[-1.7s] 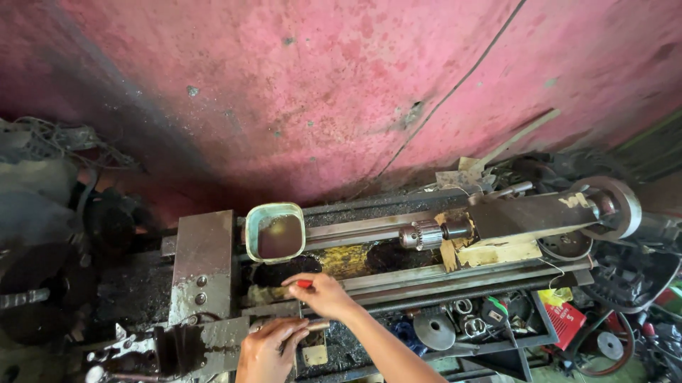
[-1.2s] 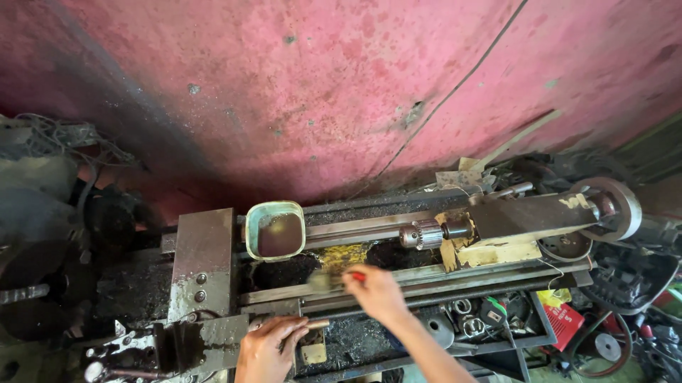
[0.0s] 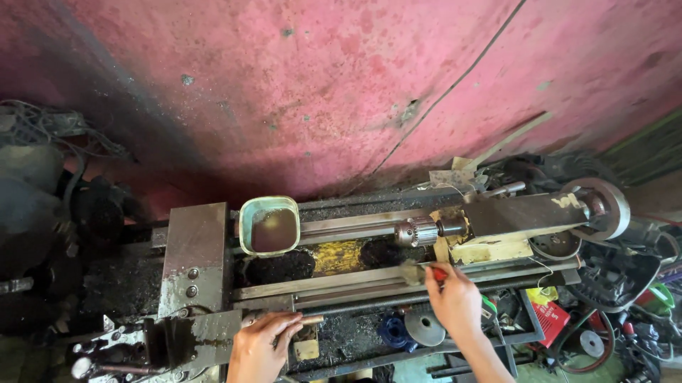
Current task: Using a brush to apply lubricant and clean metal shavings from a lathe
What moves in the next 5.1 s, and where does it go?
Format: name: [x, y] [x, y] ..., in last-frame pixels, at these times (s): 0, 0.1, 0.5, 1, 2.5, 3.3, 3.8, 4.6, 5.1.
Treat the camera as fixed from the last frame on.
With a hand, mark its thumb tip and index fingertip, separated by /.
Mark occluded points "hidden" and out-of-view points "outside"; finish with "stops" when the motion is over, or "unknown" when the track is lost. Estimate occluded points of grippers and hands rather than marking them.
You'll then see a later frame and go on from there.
red-handled brush: [427, 273] [435, 271] [410, 283] [377, 279] [416, 268] [295, 230] [276, 228] [299, 235] [409, 246]
right hand: [428, 271]/[433, 269] [437, 272]/[439, 269] [406, 286]/[412, 285] [379, 279]/[380, 275] [414, 275]/[418, 272] [298, 239]/[299, 227] [275, 236]/[275, 229] [313, 251]/[311, 236] [408, 249]/[413, 249]

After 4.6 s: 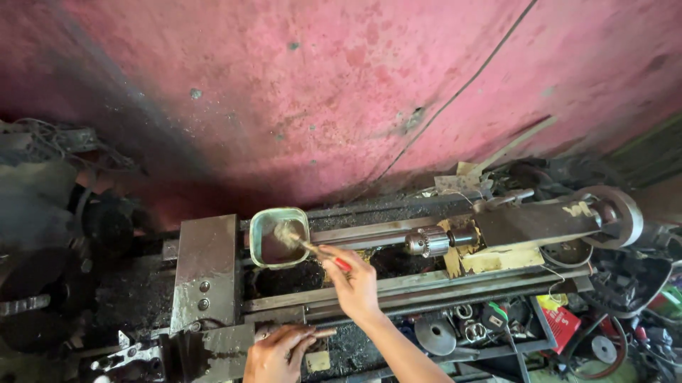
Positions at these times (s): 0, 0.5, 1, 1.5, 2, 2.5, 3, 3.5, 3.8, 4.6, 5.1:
red-handled brush: [313, 249] [421, 257] [401, 240] [363, 240] [374, 215] [406, 212] [353, 226] [413, 206] [387, 220] [389, 214] [360, 224]
right hand: [327, 265]/[325, 250] [420, 260]/[425, 260] [398, 254]/[399, 246] [364, 243]/[365, 238] [376, 218]/[373, 210] [402, 217]/[404, 218] [356, 230]/[352, 230] [411, 212]/[414, 213] [389, 226]/[396, 225] [385, 220]/[390, 221] [363, 226]/[369, 229]

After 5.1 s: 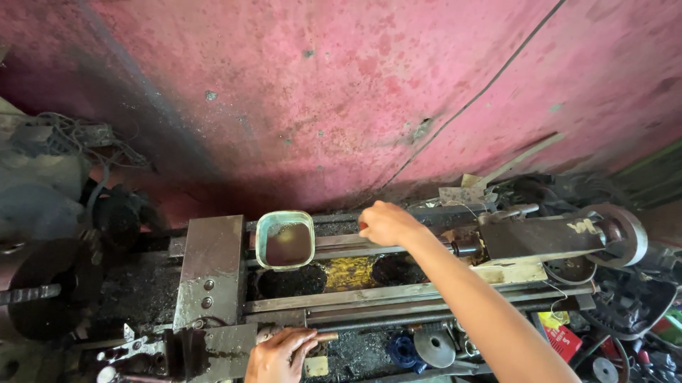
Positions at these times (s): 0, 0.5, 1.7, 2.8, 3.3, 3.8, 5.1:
red-handled brush: [363, 229] hidden [337, 254] [384, 263] [322, 252] [320, 249] [352, 244]
pale green square plastic container: [285, 240] [285, 240] [285, 240] [282, 242] [276, 227] [275, 245] [265, 291]
left hand: [314, 340]/[315, 330] [314, 340]/[314, 331] [312, 341]/[313, 329] [257, 262]/[265, 259] [249, 251]/[255, 253] [246, 269]/[231, 242] [232, 319]/[226, 288]
right hand: [366, 231]/[372, 234] [396, 227]/[395, 227] [340, 259]/[347, 259] [382, 271]/[385, 258] [322, 256]/[324, 249] [316, 253]/[312, 246] [351, 251]/[350, 246]

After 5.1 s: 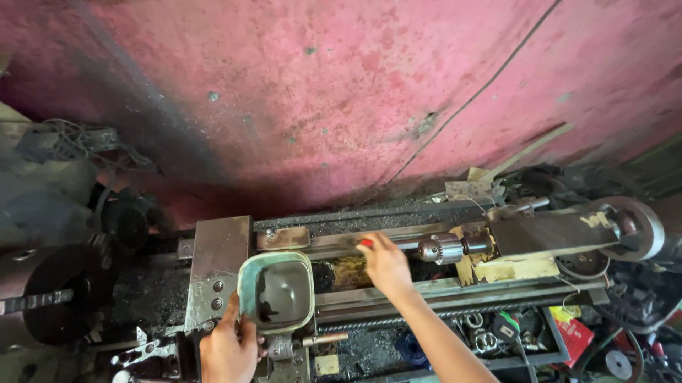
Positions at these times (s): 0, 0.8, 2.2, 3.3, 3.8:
red-handled brush: [361, 242] [374, 238] [349, 245] [330, 248] [316, 260]
pale green square plastic container: [276, 292] [265, 303] [228, 240] [222, 249] [221, 254]
left hand: [245, 320]/[238, 289] [234, 330]/[219, 304] [200, 260]/[194, 249] [204, 275]/[197, 286] [299, 294]/[296, 281]
right hand: [360, 248]/[359, 243] [372, 241]/[373, 238] [350, 249]/[346, 241] [336, 257]/[327, 249] [317, 263]/[315, 253]

